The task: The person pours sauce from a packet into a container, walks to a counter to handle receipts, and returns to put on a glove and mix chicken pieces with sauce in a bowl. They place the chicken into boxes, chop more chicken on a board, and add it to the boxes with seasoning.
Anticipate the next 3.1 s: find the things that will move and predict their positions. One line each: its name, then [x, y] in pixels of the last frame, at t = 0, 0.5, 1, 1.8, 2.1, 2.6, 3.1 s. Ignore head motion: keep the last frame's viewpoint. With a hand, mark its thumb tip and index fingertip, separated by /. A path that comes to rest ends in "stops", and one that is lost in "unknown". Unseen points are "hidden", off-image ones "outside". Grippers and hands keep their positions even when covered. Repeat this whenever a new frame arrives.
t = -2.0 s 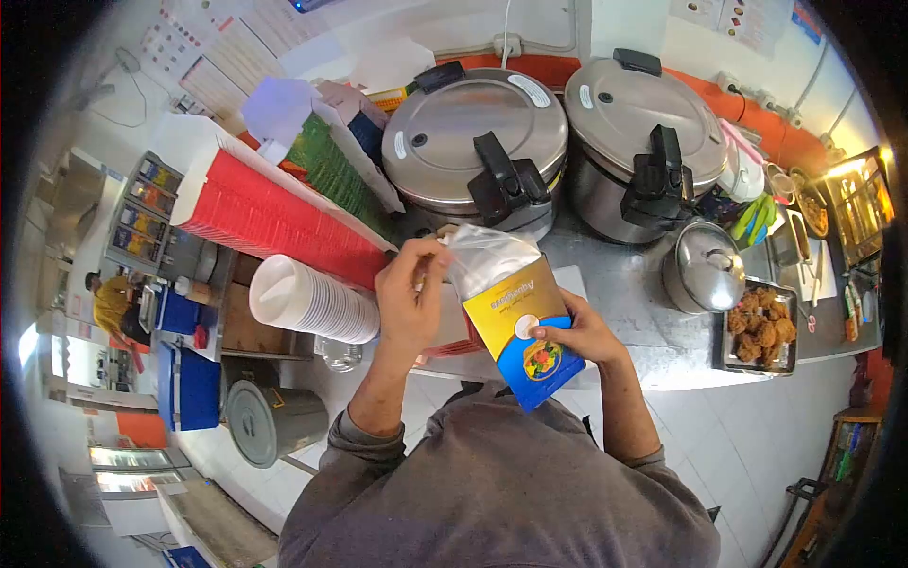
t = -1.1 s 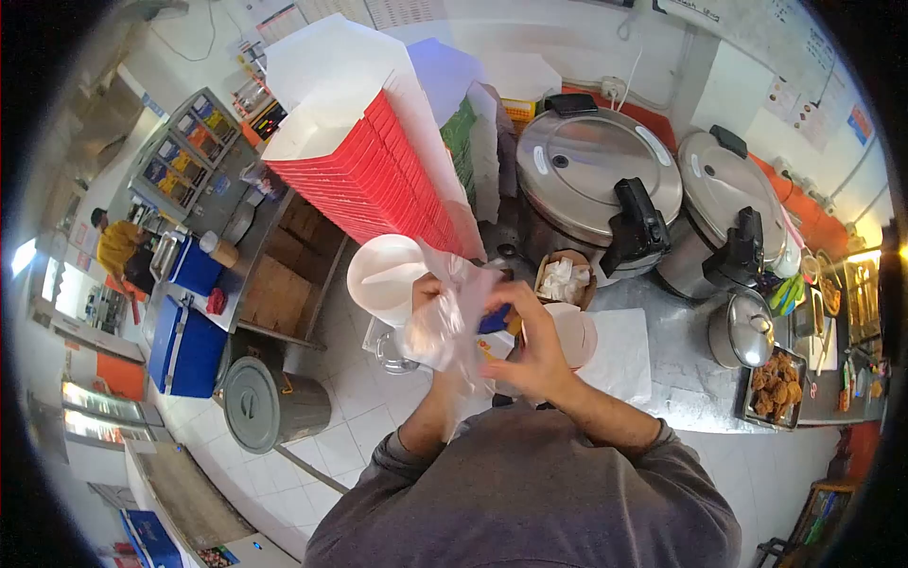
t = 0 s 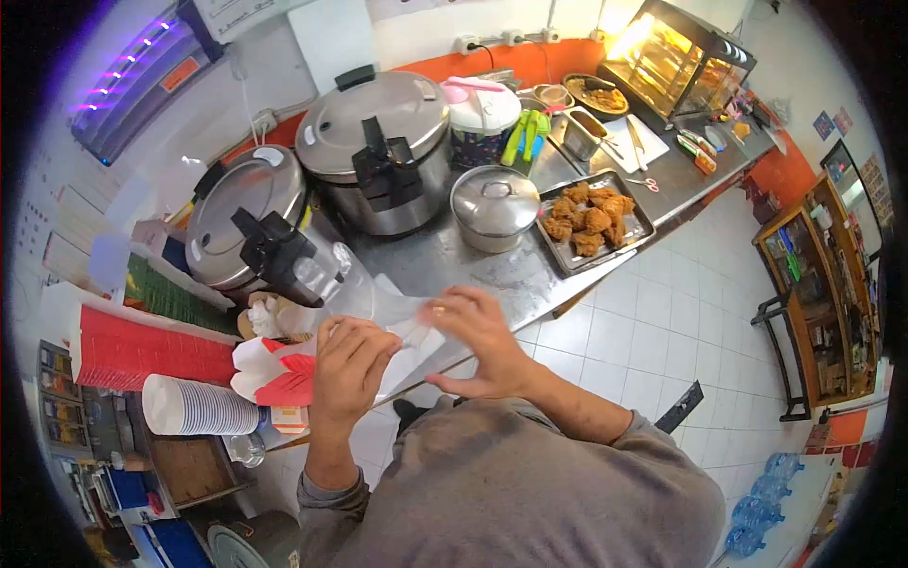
left hand: [395, 348]/[392, 342] [471, 349]/[448, 356] [467, 340]/[461, 338] [465, 328]/[460, 327] [482, 335]/[479, 331] [420, 339]/[416, 339] [241, 350]/[241, 338]
right hand: [450, 327]/[454, 305] [462, 337]/[474, 347] [470, 330]/[461, 320] [485, 276]/[456, 268] [508, 266]/[474, 262] [407, 266]/[397, 268] [257, 331]/[259, 319]

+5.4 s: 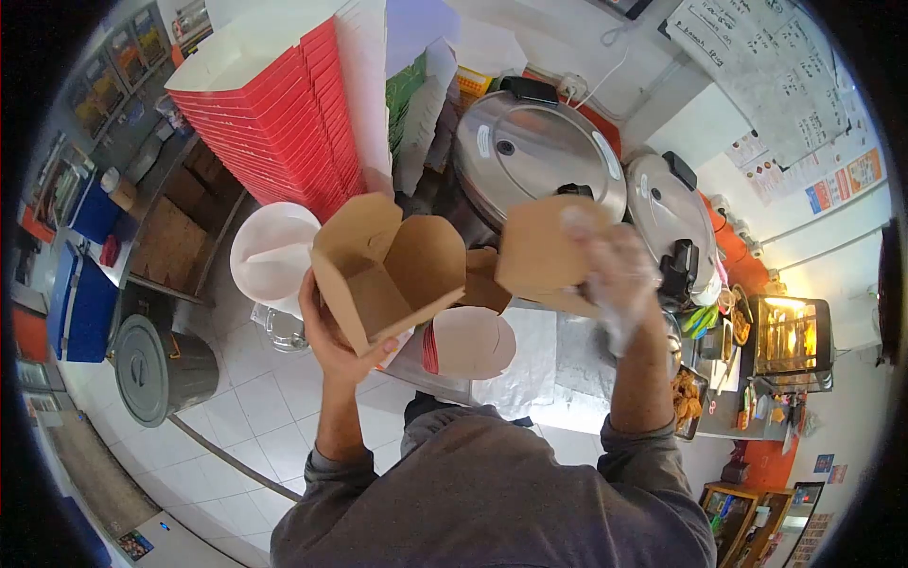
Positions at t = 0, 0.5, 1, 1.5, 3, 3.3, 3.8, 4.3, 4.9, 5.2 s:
brown paper takeout box: [386, 273] [348, 405] [670, 468] [699, 413] [714, 410] stops
brown paper box holding white wrappers: [550, 253] [502, 277] [472, 291] stops
fried chicken piece: hidden hidden hidden hidden hidden hidden hidden [813, 383] [762, 371] [760, 367]
left hand: [399, 335]/[315, 263] [508, 423]/[483, 349] [667, 483]/[693, 445] [703, 452]/[710, 430] [753, 425]/[754, 415] [759, 424]/[760, 414] [750, 432]/[750, 426] [750, 433]/[750, 427] [743, 422]/[743, 416] [746, 401]/[745, 396]
right hand: [576, 246]/[577, 223] [524, 276]/[528, 287] [689, 481]/[679, 483] [706, 428]/[703, 430] [806, 375]/[807, 373] [813, 358]/[815, 350] [803, 359]/[807, 346] [810, 375]/[808, 370] [744, 368]/[741, 365] [733, 377]/[735, 370]

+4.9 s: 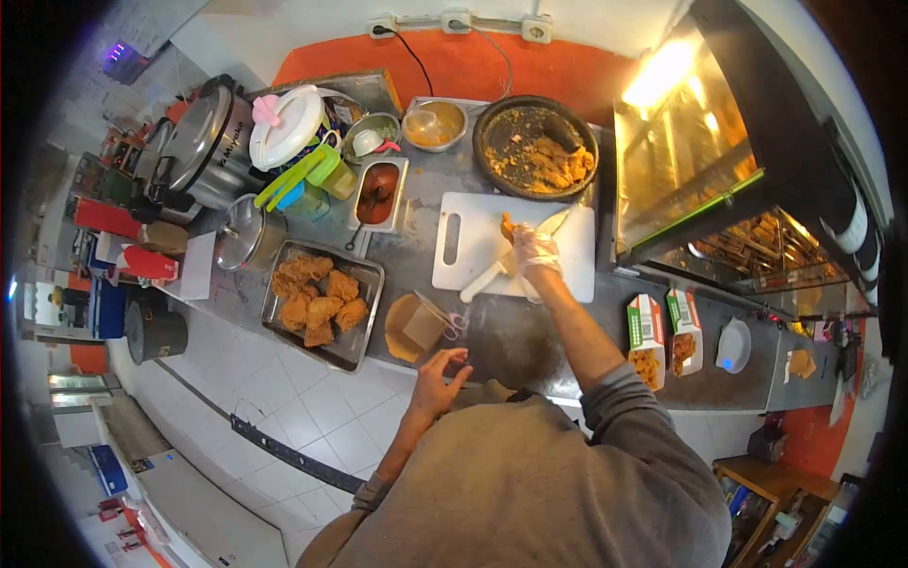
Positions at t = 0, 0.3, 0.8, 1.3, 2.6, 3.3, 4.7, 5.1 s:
fried chicken piece: [509, 230] [464, 219] [464, 219] [464, 219] [498, 248] [518, 250] stops
white-handled kitchen knife: [508, 260] [514, 252] [547, 283] [501, 263] [539, 246] [494, 249] [515, 248] [520, 251]
left hand: [468, 369]/[464, 351] [427, 310]/[424, 296] [444, 262]/[440, 259] [485, 229]/[500, 215] [406, 257]/[408, 238] [480, 249]/[491, 219] [496, 254]/[506, 217] [505, 252]/[516, 214]
right hand: [519, 237]/[521, 235] [469, 260]/[483, 246] [535, 314]/[546, 311] [504, 269]/[504, 295] [509, 259]/[501, 241] [503, 273]/[503, 282] [525, 263]/[521, 287] [529, 260]/[530, 279]

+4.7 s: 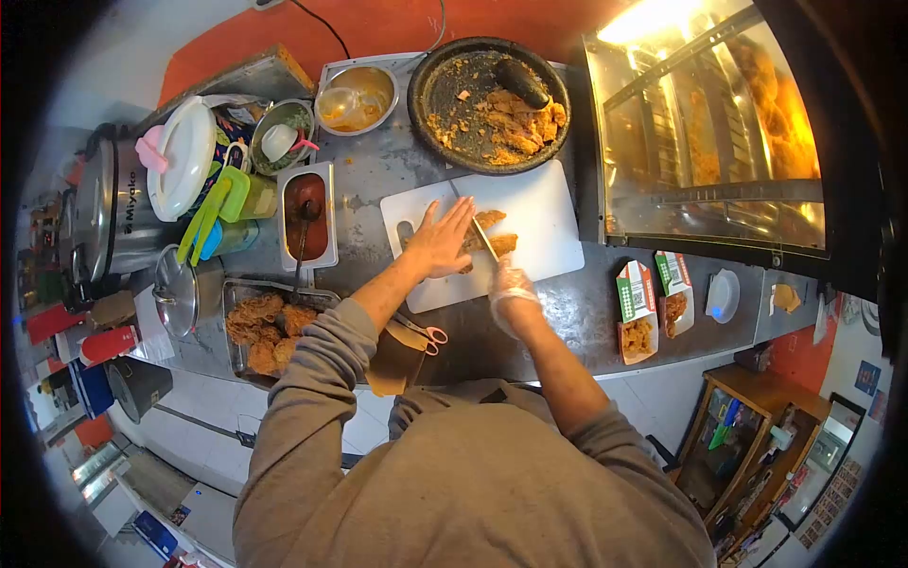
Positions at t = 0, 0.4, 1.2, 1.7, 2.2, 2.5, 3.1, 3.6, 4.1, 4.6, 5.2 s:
brown paper takeout box: [396, 358] [396, 358] [396, 358] [396, 358] [396, 358] [391, 346] [390, 339] [410, 359] [482, 343] [492, 335] [492, 335]
fried chicken piece: [490, 236] [490, 236] [490, 236] [490, 236] [467, 239] [457, 246] [386, 341] [405, 356] [448, 345] [489, 334] [489, 334]
white-handled kitchen knife: [484, 239] [490, 238] [530, 244] [555, 234] [559, 241] stops
green basting brush: [210, 223] [210, 223] [210, 223] [210, 223] [210, 223] [210, 223] [210, 223] [210, 223] [210, 223] [209, 226] [234, 134]
left hand: [464, 255]/[469, 206] [475, 250]/[481, 200] [517, 264]/[523, 208] [468, 271]/[474, 221] [421, 415]/[381, 395] [412, 370]/[363, 349] [426, 357]/[361, 330] [425, 386]/[377, 358] [494, 370]/[450, 335] [319, 396]/[290, 376] [260, 217]/[223, 221]
right hand: [501, 261]/[499, 284] [504, 254]/[507, 270] [549, 270]/[551, 267] [575, 275]/[578, 263] [444, 263]/[455, 217] [442, 260]/[442, 244] [389, 339]/[387, 328] [448, 263]/[456, 253] [480, 367]/[478, 349] [186, 264]/[181, 257] [193, 184]/[190, 168]

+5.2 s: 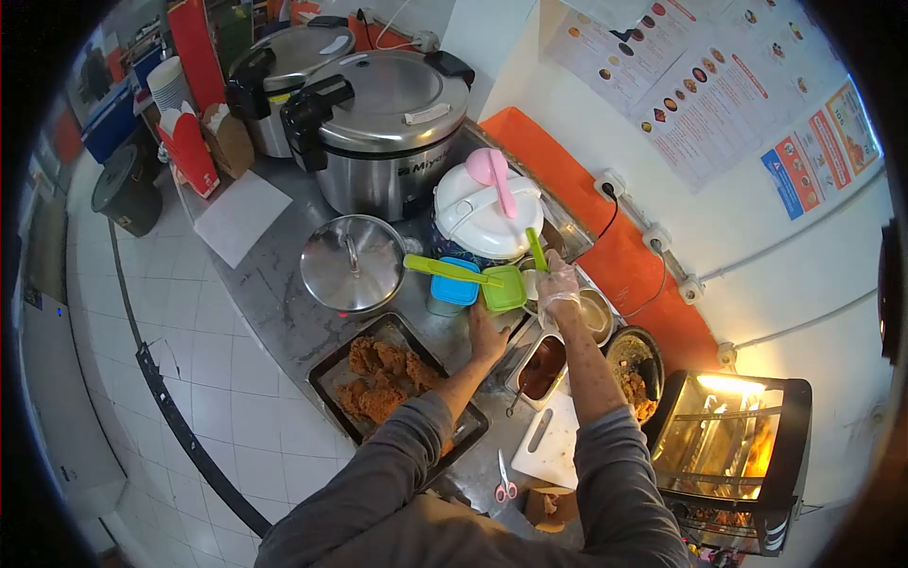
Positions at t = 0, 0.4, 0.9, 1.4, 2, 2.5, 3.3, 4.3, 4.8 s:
green basting brush: [538, 256] [508, 314] [526, 296] [545, 430] [602, 514] [608, 510] [566, 518] [566, 507] [570, 505]
yellow-green seasoning container: [504, 295] [507, 298] [498, 340] [536, 425] [602, 528] [583, 519] [551, 525] [562, 529] [545, 522]
green square lid: [504, 287] [508, 288] [512, 304] [486, 322] stops
left hand: [511, 330]/[479, 295] [513, 314]/[487, 288] [505, 365]/[481, 334] [544, 447]/[539, 409] [599, 543]/[621, 525] [578, 541]/[593, 525] [548, 544]/[560, 527] [557, 547]/[577, 528] [543, 541]/[557, 525]
right hand: [536, 271]/[540, 257] [508, 323]/[519, 311] [532, 321]/[538, 313] [571, 469]/[574, 455] [634, 542]/[635, 535] [639, 538]/[638, 533] [591, 542]/[595, 540] [606, 532]/[605, 528] [596, 525]/[598, 521]

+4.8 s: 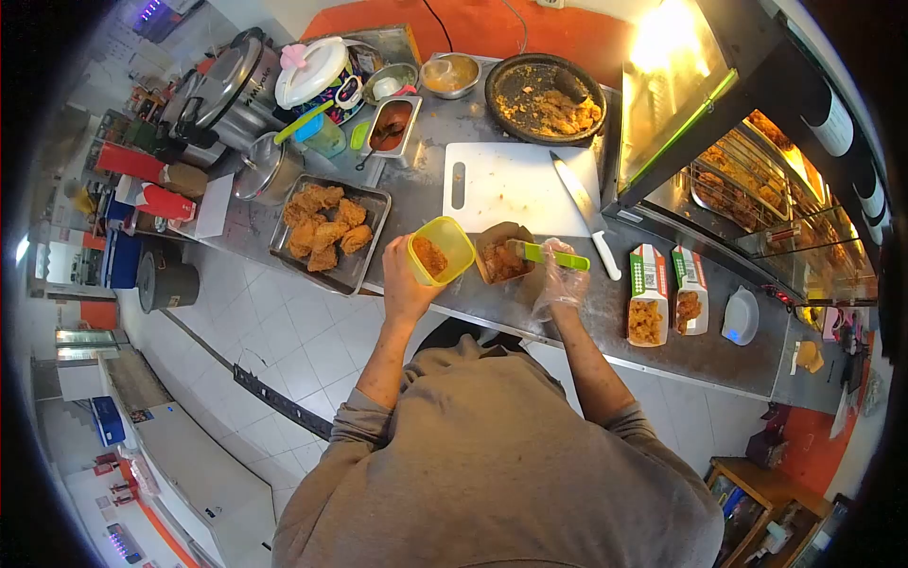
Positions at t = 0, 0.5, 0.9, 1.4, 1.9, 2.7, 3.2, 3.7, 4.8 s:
green basting brush: [548, 256] [524, 270] [401, 188] [283, 106] [355, 126] [360, 126] [344, 98] [355, 82] [297, 117]
yellow-green seasoning container: [438, 251] [427, 241] [324, 180] [221, 159] [221, 157] [238, 149] [260, 131] [310, 111] [304, 117]
green square lid: [359, 135] [359, 135] [359, 135] [359, 135] [347, 128] [338, 117] [331, 110] [322, 110] [303, 108]
left hand: [446, 276]/[417, 236] [441, 268]/[414, 224] [380, 217]/[353, 170] [270, 177]/[242, 164] [267, 176]/[244, 166] [285, 174]/[262, 157] [307, 152]/[283, 140] [350, 122]/[323, 119] [310, 196]/[304, 187]
right hand: [547, 248]/[549, 243] [525, 278]/[523, 270] [400, 185]/[398, 182] [288, 110]/[288, 107] [349, 138]/[354, 139] [358, 136]/[362, 136] [349, 106]/[345, 101] [349, 96]/[351, 93] [289, 51]/[298, 34]

